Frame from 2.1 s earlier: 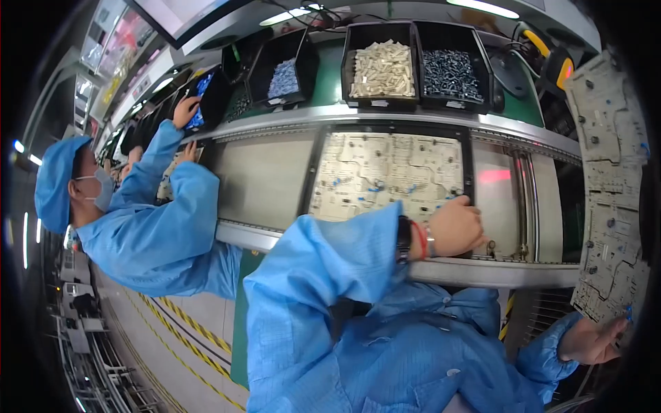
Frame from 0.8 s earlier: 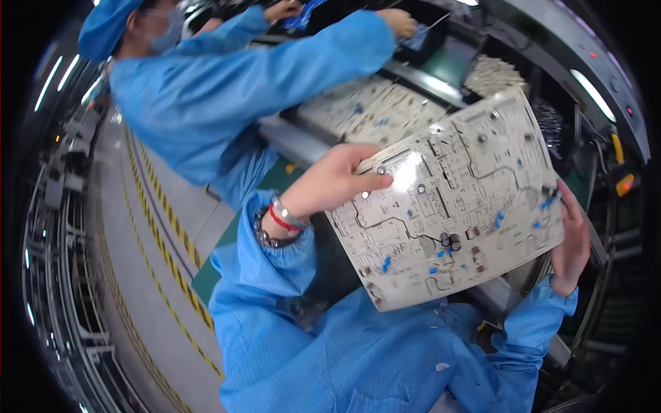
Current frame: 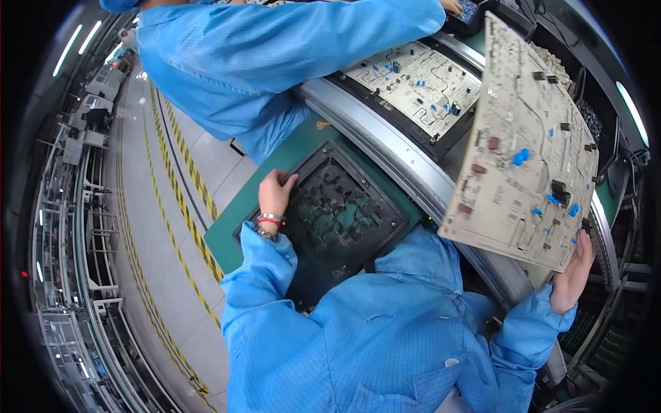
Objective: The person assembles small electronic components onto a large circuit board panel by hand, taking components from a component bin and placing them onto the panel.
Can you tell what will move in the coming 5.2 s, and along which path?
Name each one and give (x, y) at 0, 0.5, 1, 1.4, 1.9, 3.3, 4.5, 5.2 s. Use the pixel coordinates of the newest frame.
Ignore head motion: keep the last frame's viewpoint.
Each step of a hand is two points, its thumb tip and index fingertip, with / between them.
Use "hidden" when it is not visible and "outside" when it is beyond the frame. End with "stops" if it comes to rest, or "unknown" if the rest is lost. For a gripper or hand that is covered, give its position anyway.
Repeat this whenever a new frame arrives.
cream circuit board panel: (535, 155) (591, 189) (594, 286) (520, 264) (496, 248) (543, 231) (540, 220) (540, 220)
black board carrier tray: (336, 219) outside (536, 238) (521, 246) (511, 241) (544, 232) (537, 222) (537, 222)
left hand: (293, 175)/(285, 176) (376, 224)/(346, 210) (572, 201)/(566, 184) (564, 137)/(555, 178) (496, 136)/(492, 116) (523, 176)/(529, 134) (508, 210)/(525, 206) (537, 156)/(550, 158)
right hand: (583, 242)/(580, 224) (607, 280)/(609, 257) (565, 362)/(583, 354) (557, 322)/(565, 311) (546, 300)/(557, 287) (569, 280)/(586, 271) (553, 317)/(564, 297) (578, 208)/(584, 195)

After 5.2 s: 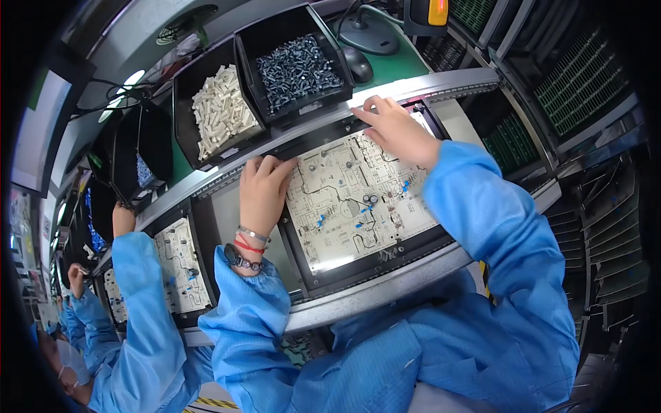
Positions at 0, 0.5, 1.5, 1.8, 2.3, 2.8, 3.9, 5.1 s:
cream circuit board panel: (362, 196) (362, 196) (372, 192) (384, 184) stops
black board carrier tray: (362, 200) (362, 200) (372, 196) (385, 188) stops
small dark capacitor: hidden hidden hidden hidden (293, 84) (356, 159) (358, 223) (369, 225)
small white connector: hidden hidden hidden hidden hidden hidden (242, 136) (289, 159)
left hand: (286, 181)/(293, 162) (286, 183)/(298, 167) (302, 197)/(276, 166) (227, 141)/(228, 126) (226, 137)/(220, 137) (222, 131)/(220, 134) (248, 140)/(239, 135) (280, 165)/(285, 156)
right hand: (369, 136)/(358, 121) (349, 140)/(353, 137) (303, 102)/(293, 91) (286, 103)/(287, 99) (296, 86)/(300, 82) (364, 161)/(375, 151) (371, 229)/(363, 222) (377, 224)/(374, 221)

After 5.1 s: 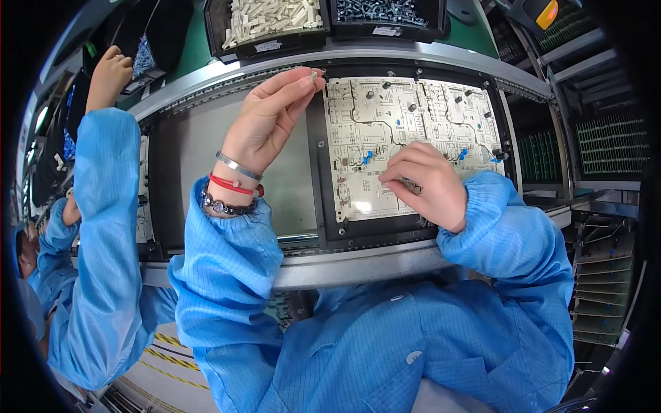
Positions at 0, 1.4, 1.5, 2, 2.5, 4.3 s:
small dark capacitor: (383, 184) hidden hidden (370, 180) (370, 180) hidden
small white connector: (314, 76) (412, 123) (409, 121) (412, 119) hidden hidden
small dark capacitor: hidden hidden hidden (436, 14) (458, 170) hidden
small white connector: hidden hidden hidden hidden (293, 25) (450, 110)
left hand: (301, 81)/(309, 71) (406, 139)/(419, 113) (402, 138)/(417, 113) (401, 132)/(418, 118) (285, 23)/(287, 21) (460, 99)/(456, 97)
right hand: (391, 185)/(389, 181) (379, 12)/(372, 10) (380, 10)/(374, 7) (454, 24)/(450, 22) (460, 175)/(456, 165) (586, 360)/(591, 361)

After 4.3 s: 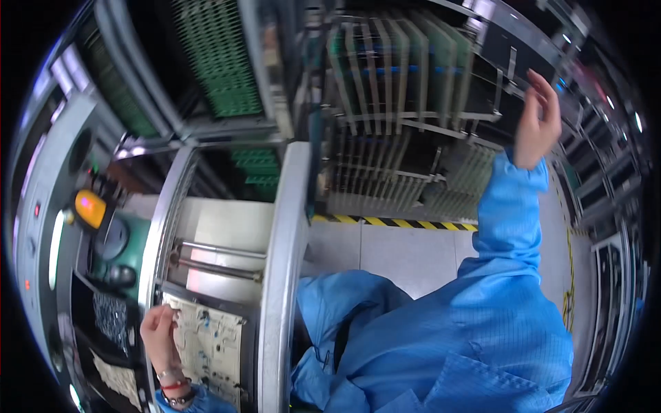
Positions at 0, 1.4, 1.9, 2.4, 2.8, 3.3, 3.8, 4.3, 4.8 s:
cream circuit board panel: (207, 356) (207, 356) (207, 356) (197, 372) outside stops
black board carrier tray: (210, 356) (210, 356) (210, 356) (201, 372) outside stops
cream circuit board panel: hidden hidden (275, 122) (201, 176) (151, 224) (146, 224) (158, 189) (198, 127) (152, 186)
black board carrier tray: outside outside outside outside outside outside outside (229, 320) (257, 315)
small white connector: (176, 315) (192, 304) (196, 307) hidden hidden hidden hidden hidden hidden
left hand: (167, 306)/(168, 304) (199, 310)/(182, 299) (197, 312)/(192, 308) (238, 307)/(230, 316) outside outside outside (191, 302)/(173, 298) (192, 271)/(164, 248)

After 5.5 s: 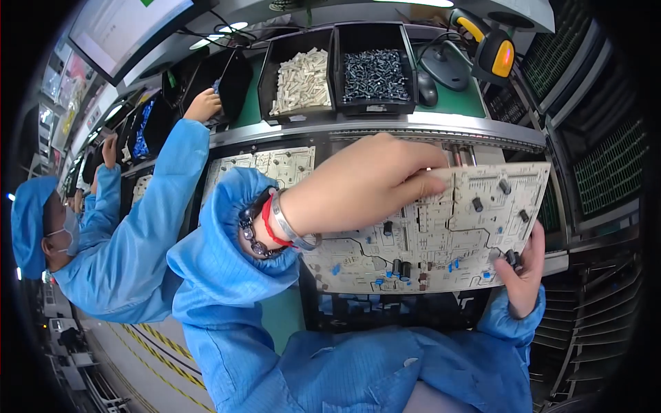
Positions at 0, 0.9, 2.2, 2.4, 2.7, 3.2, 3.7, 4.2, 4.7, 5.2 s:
cream circuit board panel: (426, 229) (411, 272) (436, 202) (434, 200) (431, 201) (426, 201) stops
black board carrier tray: (403, 279) (403, 269) (436, 206) (434, 203) (430, 204) (425, 204) stops
left hand: (441, 186)/(440, 174) (316, 245)/(302, 215) (372, 169)/(366, 155) (371, 166)/(367, 153) (369, 169)/(365, 159) (381, 211)/(396, 178) (360, 269)/(379, 243) (358, 250)/(374, 241) (362, 167)/(385, 151) (362, 155)/(380, 146)
right hand: (498, 274)/(522, 212) (476, 297)/(499, 260) (502, 191)/(501, 178) (500, 190)/(498, 179) (499, 191)/(498, 175) (509, 202)/(516, 175) (449, 258)/(443, 246) (504, 248)/(501, 230) (504, 247)/(497, 240) (429, 147)/(420, 134)

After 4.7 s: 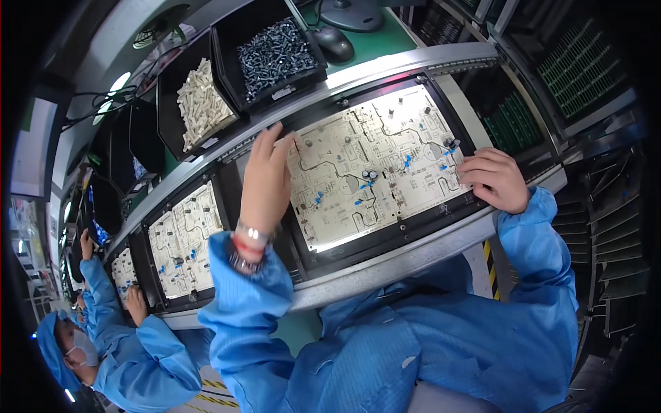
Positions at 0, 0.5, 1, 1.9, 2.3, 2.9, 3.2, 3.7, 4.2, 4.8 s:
small dark capacitor: hidden hidden hidden hidden hidden (275, 56) (306, 129) (366, 199) stops
small white connector: hidden hidden hidden hidden hidden hidden (202, 112) (306, 145) (320, 156) (356, 144)
left hand: (280, 167)/(296, 139) (280, 152)/(293, 134) (282, 163)/(290, 141) (288, 173)/(247, 136) (305, 169)/(267, 135) (209, 117)/(211, 119) (201, 115)/(200, 106) (299, 156)/(302, 143) (320, 165)/(318, 147) (362, 154)/(360, 144)
right hand: (478, 184)/(467, 179) (346, 110)/(331, 101) (377, 99)/(365, 93) (417, 83)/(425, 85) (326, 66)/(309, 56) (288, 56)/(283, 56) (324, 131)/(313, 127) (378, 200)/(372, 196) (376, 201)/(370, 198) (288, 61)/(280, 57)

